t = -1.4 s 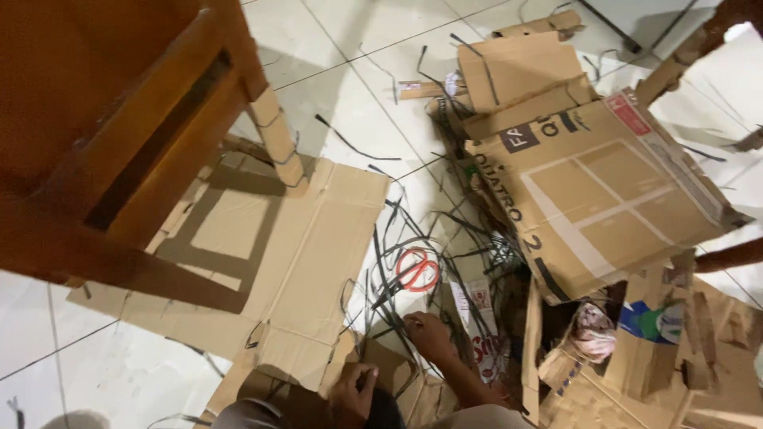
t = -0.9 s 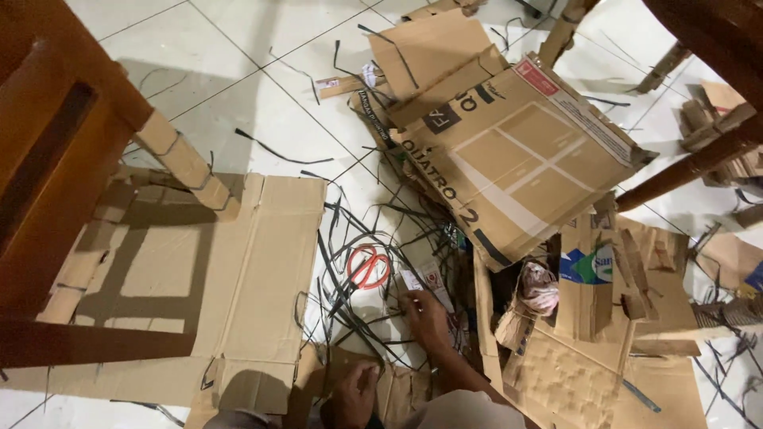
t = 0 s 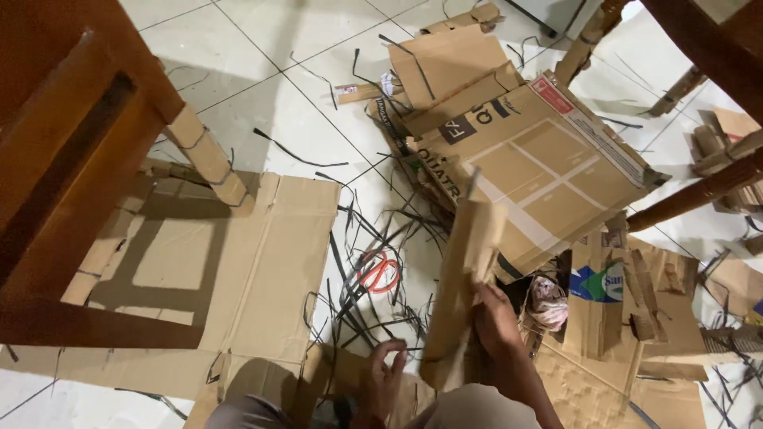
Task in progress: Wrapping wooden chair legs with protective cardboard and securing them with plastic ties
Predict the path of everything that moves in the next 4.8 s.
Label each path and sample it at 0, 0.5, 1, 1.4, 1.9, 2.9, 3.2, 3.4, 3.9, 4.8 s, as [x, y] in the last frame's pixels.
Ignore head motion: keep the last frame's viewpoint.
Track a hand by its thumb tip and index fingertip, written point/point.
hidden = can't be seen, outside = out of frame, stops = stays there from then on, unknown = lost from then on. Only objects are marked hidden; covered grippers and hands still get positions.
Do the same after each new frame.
folded brown cardboard strip: [463, 293] [432, 305] [404, 284] [408, 280] [308, 300] [152, 318] [146, 320] [132, 319] [161, 311] [158, 329]
left hand: [402, 352]/[406, 344] [426, 329]/[413, 319] [393, 300]/[384, 284] [393, 307]/[381, 288] [302, 341]/[299, 346] [165, 308]/[133, 305] [166, 313]/[147, 306] [159, 322]/[151, 315] [192, 311]/[193, 309] [178, 286]/[182, 285]
right hand: [472, 284]/[464, 288] [451, 292]/[445, 295] [428, 317]/[425, 303] [423, 317]/[433, 330] [337, 326]/[339, 308] [179, 328]/[173, 311] [139, 319]/[140, 283] [75, 362]/[110, 283] [115, 348]/[108, 306] [86, 347]/[88, 310]

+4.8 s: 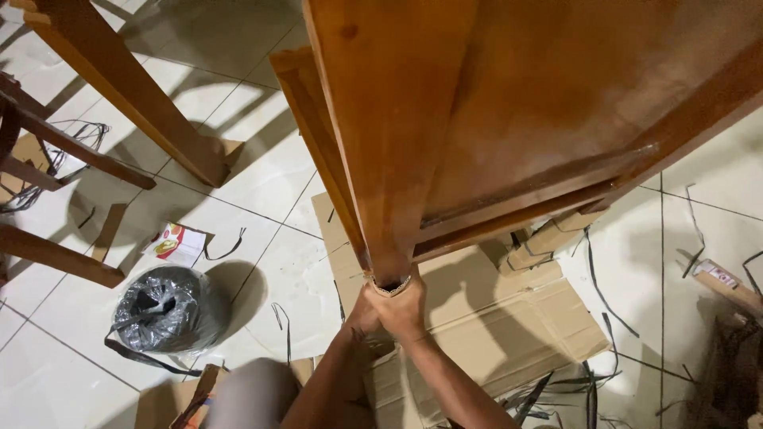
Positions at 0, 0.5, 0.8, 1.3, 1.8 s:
left hand: [423, 276]/[424, 276] [397, 301]/[402, 292] [356, 308]/[380, 259] [399, 313]/[407, 288] [412, 311]/[409, 303]
right hand: [371, 284]/[392, 261] [372, 286]/[389, 269] [371, 279]/[398, 265] [376, 284]/[404, 272] [369, 277]/[401, 276]

